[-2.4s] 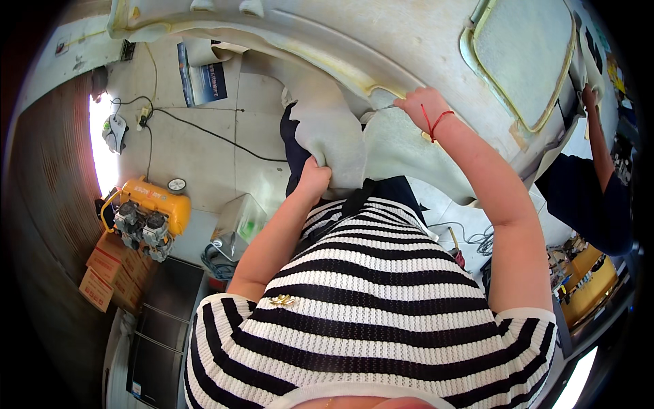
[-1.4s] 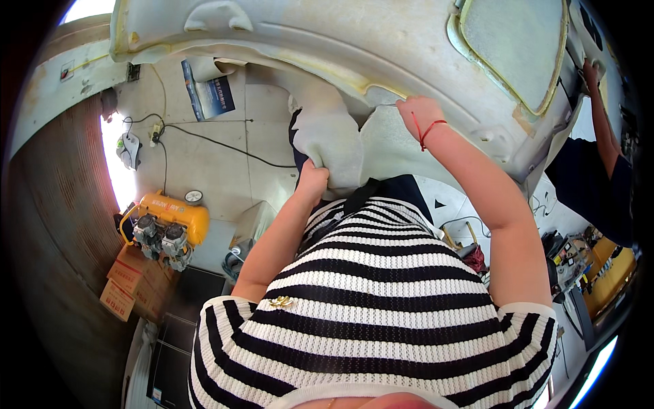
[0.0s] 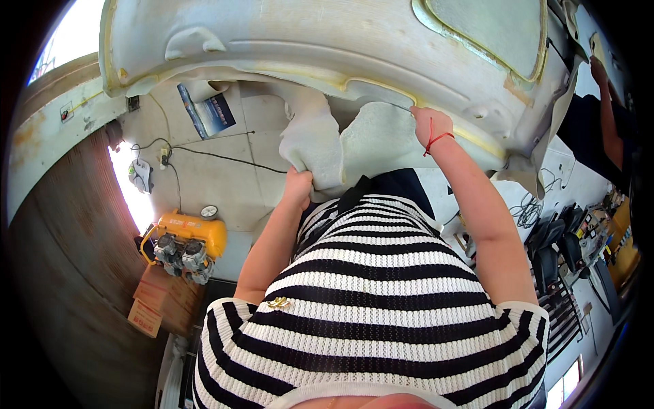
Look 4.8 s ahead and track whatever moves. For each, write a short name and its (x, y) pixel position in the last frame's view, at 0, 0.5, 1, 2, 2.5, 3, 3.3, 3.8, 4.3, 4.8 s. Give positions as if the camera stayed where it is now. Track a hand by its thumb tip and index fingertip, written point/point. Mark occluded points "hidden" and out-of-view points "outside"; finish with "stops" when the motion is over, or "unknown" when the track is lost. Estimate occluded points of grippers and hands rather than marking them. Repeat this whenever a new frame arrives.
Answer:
grey headliner fabric: (347, 148) (349, 148) (353, 153) (355, 156) (356, 161) (399, 145) (405, 158) (412, 163) (421, 164) (426, 169)
slim metal cutting knife: (404, 108) (406, 124) (394, 116) (410, 132) (425, 136) (430, 132) (426, 139) (431, 140) (455, 147) (470, 156)
left hand: (314, 173)/(314, 155) (309, 174)/(308, 154) (312, 185)/(308, 163) (298, 174)/(300, 160) (271, 180)/(274, 167) (378, 152)/(376, 145) (387, 162)/(387, 157) (389, 160)/(397, 152) (393, 160)/(388, 156) (388, 161)/(383, 157)
right hand: (419, 115)/(416, 112) (418, 136)/(415, 134) (407, 133)/(403, 132) (425, 141)/(425, 138) (438, 146)/(437, 146) (443, 143)/(441, 139) (438, 147)/(437, 141) (446, 150)/(445, 145) (470, 156)/(465, 147) (485, 165)/(482, 159)

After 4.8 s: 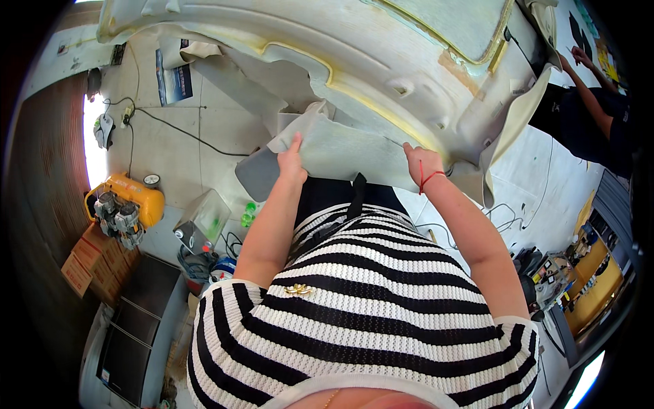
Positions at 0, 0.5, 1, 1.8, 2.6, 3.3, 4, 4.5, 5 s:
grey headliner fabric: (342, 151) (349, 157) (348, 159) (349, 157) (349, 151) (388, 173) (383, 168) (383, 170) (395, 176)
slim metal cutting knife: (396, 143) (391, 142) (399, 148) hidden hidden (447, 195) (456, 189) (467, 181) (478, 221)
left hand: (298, 133)/(298, 132) (295, 141)/(308, 139) (290, 141)/(305, 140) (284, 148)/(301, 144) (286, 148)/(299, 141) (328, 189)/(329, 187) (311, 159)/(313, 158) (311, 165)/(314, 156) (292, 172)/(298, 163)
right hand: (414, 156)/(411, 149) (402, 156)/(403, 151) (412, 162)/(410, 152) (405, 160)/(403, 159) (414, 167)/(410, 164) (447, 205)/(452, 201) (454, 199)/(458, 197) (468, 194)/(476, 184) (479, 225)/(482, 221)

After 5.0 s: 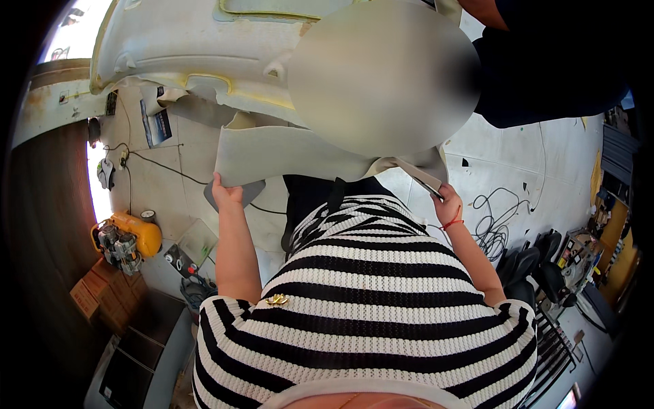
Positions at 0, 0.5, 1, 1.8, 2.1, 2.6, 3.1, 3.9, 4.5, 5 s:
grey headliner fabric: (301, 155) (343, 156) (332, 152) (328, 159) (328, 160) (328, 167) (314, 160) (316, 155) (319, 161) (324, 160)
slim metal cutting knife: (430, 190) (439, 193) (441, 180) (335, 135) (336, 136) hidden hidden hidden hidden hidden
left hand: (215, 171)/(223, 165) (301, 153)/(305, 152) (309, 156)/(308, 155) (316, 172)/(313, 168) (318, 173)/(315, 169) (314, 182)/(314, 182) (308, 170)/(307, 172) (305, 167)/(304, 168) (313, 174)/(311, 177) (310, 175)/(310, 180)
right hand: (433, 195)/(435, 189) (439, 198)/(443, 196) (440, 185)/(442, 179) (355, 139)/(344, 130) (356, 142)/(349, 134) (353, 157)/(353, 155) (350, 152)/(349, 151) stops

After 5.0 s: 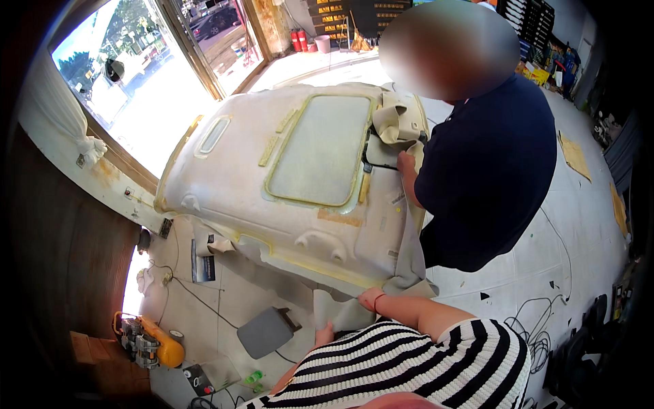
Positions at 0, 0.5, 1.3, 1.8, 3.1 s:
right hand: (360, 301)/(366, 303) (363, 300)/(368, 302) (364, 300)/(371, 298) (372, 300)/(369, 296) (379, 305)/(381, 303)

